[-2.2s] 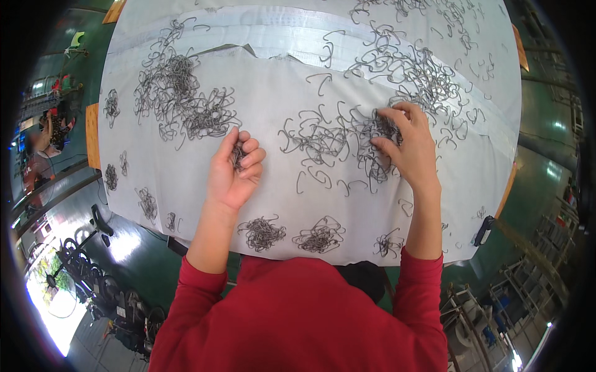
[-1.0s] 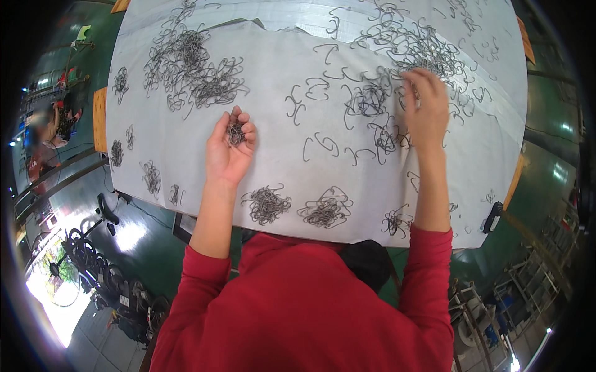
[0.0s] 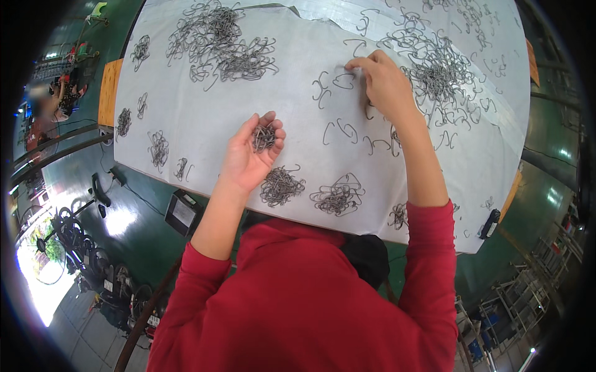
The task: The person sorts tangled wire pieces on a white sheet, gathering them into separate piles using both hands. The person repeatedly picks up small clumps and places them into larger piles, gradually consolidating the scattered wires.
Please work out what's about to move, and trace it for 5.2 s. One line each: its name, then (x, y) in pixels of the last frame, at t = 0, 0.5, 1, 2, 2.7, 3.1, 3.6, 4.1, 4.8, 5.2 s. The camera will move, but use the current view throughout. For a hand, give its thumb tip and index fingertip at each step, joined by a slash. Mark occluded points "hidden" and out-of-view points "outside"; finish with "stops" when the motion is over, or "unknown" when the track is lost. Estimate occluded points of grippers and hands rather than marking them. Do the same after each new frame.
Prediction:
small bunch of wire hooks: (264, 138) (282, 130) (261, 131) (280, 147) hidden hidden hidden hidden hidden hidden
dense clump of wire hooks: (438, 77) (438, 77) (438, 77) (438, 77) (438, 77) (438, 77) (438, 77) (401, 51) (323, 38) (322, 47)
left hand: (254, 117)/(271, 116) (273, 108)/(292, 107) (249, 112)/(266, 109) (271, 125)/(287, 129) (292, 178)/(289, 173) (283, 180)/(287, 166) (354, 168)/(370, 154) (370, 152)/(385, 141) (318, 87)/(334, 72) (353, 168)/(376, 160)
right hand: (367, 72)/(359, 67) (334, 88)/(339, 87) (402, 80)/(400, 69) (317, 115)/(317, 109) (383, 157)/(382, 152) (399, 132)/(399, 121) (414, 92)/(422, 77) (393, 69)/(399, 56) (443, 41)/(453, 35) (404, 47)/(400, 30)

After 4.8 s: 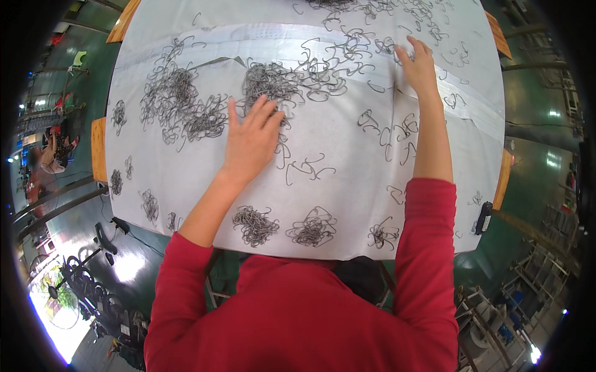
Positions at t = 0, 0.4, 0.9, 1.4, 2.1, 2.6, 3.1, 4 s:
dense clump of wire hooks: (267, 84) (267, 93) (267, 93) (267, 93) (267, 93) (235, 95) (240, 93) (204, 105)
left hand: (275, 130)/(287, 112) (324, 198)/(344, 187) (327, 174)/(349, 162) (403, 151)/(418, 137) (350, 167)/(367, 152) (287, 101)/(291, 75) (304, 120)/(308, 94) (245, 72)/(246, 53)
right hand: (394, 48)/(404, 38) (346, 71)/(342, 53) (373, 107)/(378, 85) (486, 213)/(481, 193) (425, 185)/(433, 173) (422, 223)/(425, 213) (405, 209)/(406, 199) (319, 223)/(302, 218)

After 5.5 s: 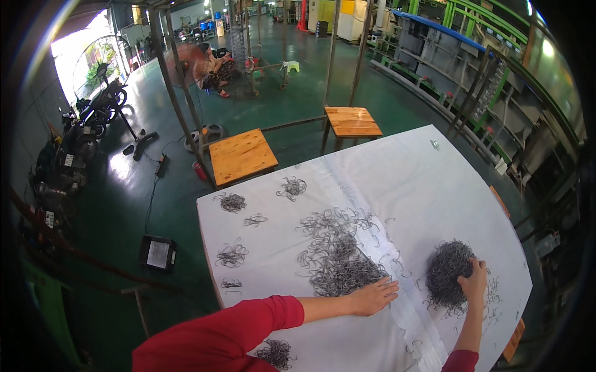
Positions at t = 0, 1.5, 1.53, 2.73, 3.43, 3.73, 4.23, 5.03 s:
large tangled ball of dark wire hooks: (450, 273) (457, 317) (459, 318) (466, 335) (465, 306) (470, 342) outside outside
right hand: (461, 282)/(470, 262) (481, 320)/(486, 303) (482, 320)/(487, 304) (491, 339)/(499, 325) (491, 311)/(498, 293) (502, 348)/(511, 329) outside outside

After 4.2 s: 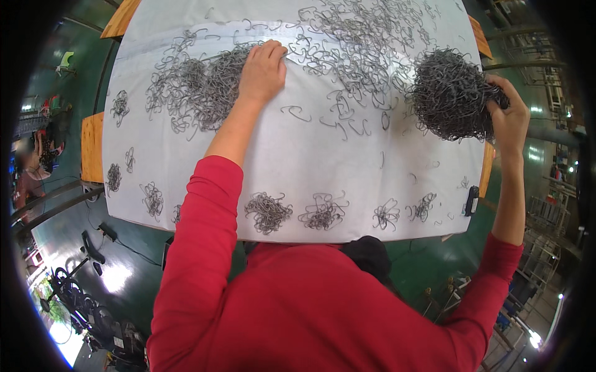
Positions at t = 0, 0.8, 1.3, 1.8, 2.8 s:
large tangled ball of dark wire hooks: (452, 95) (445, 86) (429, 47) (442, 51) (453, 40)
left hand: (280, 61)/(284, 51) (288, 67)/(288, 56) (294, 65)/(293, 51) (296, 64)/(297, 50) (286, 62)/(289, 51)
right hand: (493, 99)/(491, 76) (494, 100)/(493, 78) (473, 54)/(469, 34) (483, 50)/(484, 35) (487, 38)/(491, 27)

